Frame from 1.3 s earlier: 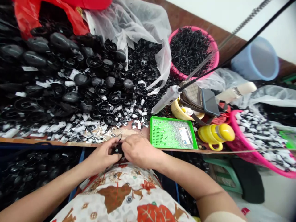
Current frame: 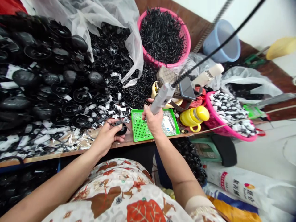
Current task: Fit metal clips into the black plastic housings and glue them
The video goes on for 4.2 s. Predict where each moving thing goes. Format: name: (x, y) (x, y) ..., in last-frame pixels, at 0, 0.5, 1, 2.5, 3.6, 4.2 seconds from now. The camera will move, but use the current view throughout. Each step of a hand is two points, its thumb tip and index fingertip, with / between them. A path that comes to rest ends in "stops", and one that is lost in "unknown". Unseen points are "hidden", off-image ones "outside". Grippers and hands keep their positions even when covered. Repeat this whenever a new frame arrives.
gray electric screwdriver: (161, 99) (157, 102) (156, 103) (150, 115) (173, 118) (170, 116)
black plastic housing: (121, 129) (126, 132) (126, 133) hidden (129, 135) (128, 135)
right hand: (144, 104)/(149, 98) (143, 106)/(147, 103) (142, 108)/(146, 105) (127, 123)/(132, 116) (153, 121)/(158, 114) (146, 118)/(146, 112)

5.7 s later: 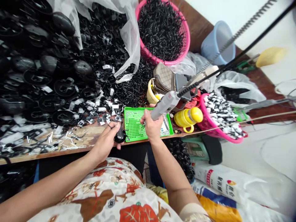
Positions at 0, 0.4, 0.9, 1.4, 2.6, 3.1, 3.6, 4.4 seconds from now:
gray electric screwdriver: (163, 107) (160, 107) (163, 107) (156, 106) (157, 105) (142, 103) (137, 99) (127, 84)
black plastic housing: (120, 135) (120, 137) (120, 138) (121, 139) (120, 134) (116, 139) hidden hidden
left hand: (122, 124)/(120, 130) (121, 125)/(120, 128) (122, 125)/(120, 130) (123, 127)/(120, 131) (129, 139)/(120, 130) (118, 147)/(117, 136) (52, 166)/(59, 159) (87, 138)/(88, 141)
right hand: (146, 109)/(152, 104) (143, 109)/(149, 106) (141, 109)/(144, 101) (134, 110)/(138, 104) (130, 109)/(133, 103) (118, 113)/(126, 107) (115, 105)/(126, 100) (119, 117)/(124, 112)

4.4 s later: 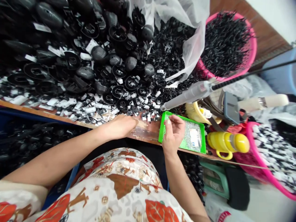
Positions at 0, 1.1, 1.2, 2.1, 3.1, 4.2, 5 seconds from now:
small black and white clip: hidden hidden hidden (116, 118) (131, 129) (132, 129) (126, 130)
left hand: (131, 128)/(131, 131) (116, 113)/(115, 111) (117, 113)/(116, 112) (121, 120)/(120, 114) (133, 134)/(138, 128) (133, 133)/(135, 126) (129, 134)/(129, 127)
right hand: (167, 120)/(171, 117) (138, 123)/(137, 118) (138, 121)/(137, 114) (144, 127)/(142, 124) (134, 124)/(136, 125) (136, 130)/(136, 130) (128, 130)/(126, 129)

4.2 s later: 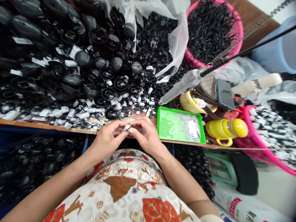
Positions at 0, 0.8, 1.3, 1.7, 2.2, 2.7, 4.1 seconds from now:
small black and white clip: (127, 128) (121, 130) (117, 126) (115, 126) (123, 129) (131, 120) hidden
right hand: (131, 129)/(130, 129) (122, 130)/(121, 130) (118, 126)/(117, 123) (117, 128)/(116, 127) (126, 129)/(124, 129) (129, 127)/(131, 118) (132, 131)/(130, 127)

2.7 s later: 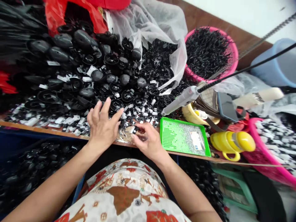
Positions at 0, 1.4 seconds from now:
right hand: (133, 136)/(134, 128) (135, 141)/(133, 137)

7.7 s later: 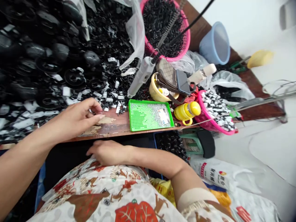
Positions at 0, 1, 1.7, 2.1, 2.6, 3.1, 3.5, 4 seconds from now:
small black and white clip: hidden (98, 123) (97, 115) (97, 122) (96, 123) (98, 126) (92, 130) (90, 122)
left hand: (105, 115)/(103, 113) (104, 127)/(103, 119) (98, 114)/(96, 115) (100, 129)/(97, 124) (93, 128)/(97, 119) (97, 130)/(98, 125) (95, 132)/(99, 126) (86, 125)/(93, 111)
right hand: (92, 157)/(89, 156) (105, 122)/(101, 120) (100, 119)/(100, 119) (102, 117)/(100, 117) (103, 124)/(104, 126) (102, 122)/(103, 126) (95, 129)/(91, 129) (93, 125)/(90, 117)

